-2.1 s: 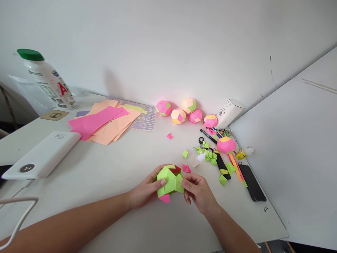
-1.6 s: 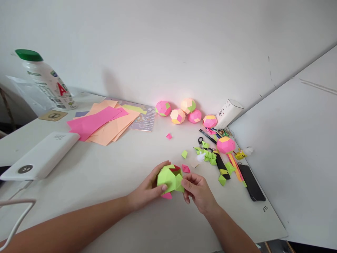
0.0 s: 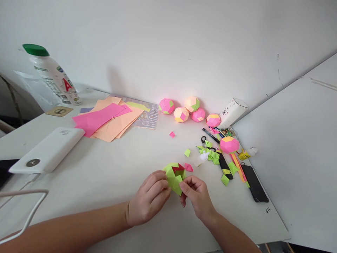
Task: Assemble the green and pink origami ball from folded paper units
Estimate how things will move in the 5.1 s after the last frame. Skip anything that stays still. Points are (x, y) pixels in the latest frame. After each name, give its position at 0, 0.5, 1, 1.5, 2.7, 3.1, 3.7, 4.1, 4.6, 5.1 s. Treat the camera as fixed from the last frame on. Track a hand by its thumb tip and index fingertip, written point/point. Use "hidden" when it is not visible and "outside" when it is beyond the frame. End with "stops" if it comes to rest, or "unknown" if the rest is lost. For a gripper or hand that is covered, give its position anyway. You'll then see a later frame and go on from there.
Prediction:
partly assembled green and pink origami ball: (174, 176) (174, 176) (174, 176) (174, 176) (173, 176) (176, 172) (174, 170) (175, 171) (174, 171) (171, 158)
left hand: (167, 189)/(170, 195) (167, 190)/(172, 195) (167, 190)/(173, 195) (167, 191)/(172, 196) (167, 192)/(174, 194) (176, 201)/(175, 209) (175, 179)/(175, 187) (176, 181)/(177, 186) (175, 185)/(173, 190) (170, 163)/(172, 168)
right hand: (180, 182)/(182, 189) (180, 181)/(182, 190) (180, 181)/(181, 189) (177, 184)/(180, 191) (176, 187)/(181, 192) (181, 181)/(184, 187) (175, 185)/(179, 190) (175, 187)/(177, 191) (171, 185)/(172, 185) (188, 160)/(187, 156)

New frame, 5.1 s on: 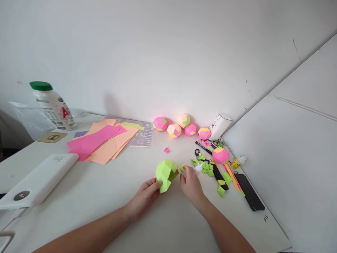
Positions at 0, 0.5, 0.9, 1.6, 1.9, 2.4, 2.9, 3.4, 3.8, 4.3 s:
folded green paper unit: (182, 168) (182, 167) (182, 181) (173, 188) (173, 190) (176, 189) (174, 191) (173, 191) (172, 192) (171, 193)
left hand: (166, 179)/(168, 183) (166, 181)/(168, 186) (165, 182)/(168, 187) (163, 180)/(169, 178) (163, 181)/(170, 179) (164, 181)/(168, 182) (164, 182)/(167, 186) (166, 184)/(168, 187) (167, 184)/(169, 188) (169, 188)/(170, 189)
right hand: (183, 174)/(182, 169) (185, 168)/(180, 168) (186, 184)/(183, 181) (177, 193)/(174, 196) (174, 191)/(174, 190) (178, 185)/(179, 192) (177, 187)/(179, 193) (176, 187)/(178, 194) (175, 188)/(177, 194) (174, 189)/(177, 195)

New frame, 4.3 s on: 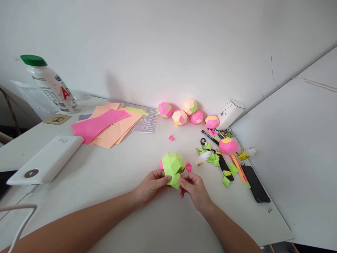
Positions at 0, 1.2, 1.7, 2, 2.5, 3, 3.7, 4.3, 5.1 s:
small glue bottle with white nozzle: (204, 157) (204, 157) (204, 157) (204, 157) (204, 157) (206, 159) (197, 181) (195, 181) (197, 184)
left hand: (174, 177)/(175, 177) (175, 180)/(177, 181) (178, 187)/(182, 187) (177, 187)/(181, 187) (172, 180)/(175, 179) (171, 181)/(176, 178) (171, 184)/(177, 179) (172, 186)/(177, 181) (173, 185)/(179, 179)
right hand: (179, 178)/(181, 183) (177, 179)/(179, 185) (176, 183)/(177, 188) (176, 183)/(177, 188) (211, 163)/(216, 157) (201, 164)/(207, 154) (193, 185)/(197, 176) (190, 183)/(196, 177) (190, 187)/(196, 181)

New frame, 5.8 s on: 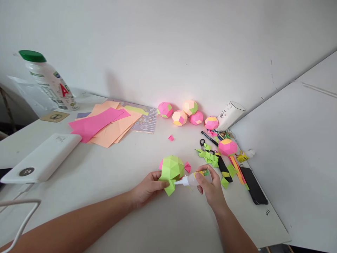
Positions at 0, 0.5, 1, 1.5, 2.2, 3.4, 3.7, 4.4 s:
right hand: (196, 171)/(198, 174) (193, 184)/(197, 175) (195, 187)/(197, 178) (196, 186)/(198, 178) (201, 185)/(200, 170) (197, 168)/(196, 175) stops

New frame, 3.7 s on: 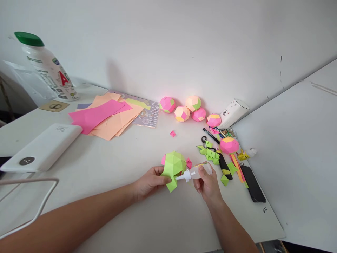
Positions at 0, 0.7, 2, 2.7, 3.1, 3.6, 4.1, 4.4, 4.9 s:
small glue bottle with white nozzle: (198, 171) (198, 171) (203, 175) (203, 179) (203, 180) (204, 179) (206, 175) (212, 175) (224, 156)
right hand: (199, 165)/(199, 174) (199, 163)/(198, 175) (199, 169)/(199, 170) (196, 177)/(200, 173) (195, 179)/(199, 174) (195, 177)/(199, 174) (198, 169)/(200, 171) (206, 165)/(203, 171) (224, 152)/(218, 154)

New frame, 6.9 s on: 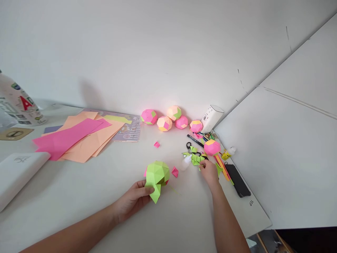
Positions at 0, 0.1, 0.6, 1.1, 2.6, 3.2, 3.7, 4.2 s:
small glue bottle with white nozzle: (186, 162) (186, 162) (186, 162) (186, 162) (185, 185) (186, 186) (186, 187) (186, 183)
folded green paper unit: (202, 162) (202, 161) (164, 187) stops
right hand: (201, 165)/(199, 165) (204, 162)/(201, 162) (166, 188)/(164, 191) (185, 171)/(184, 175) (181, 189)/(187, 180) (181, 188)/(187, 181) (180, 188)/(187, 181) (182, 181)/(189, 178)

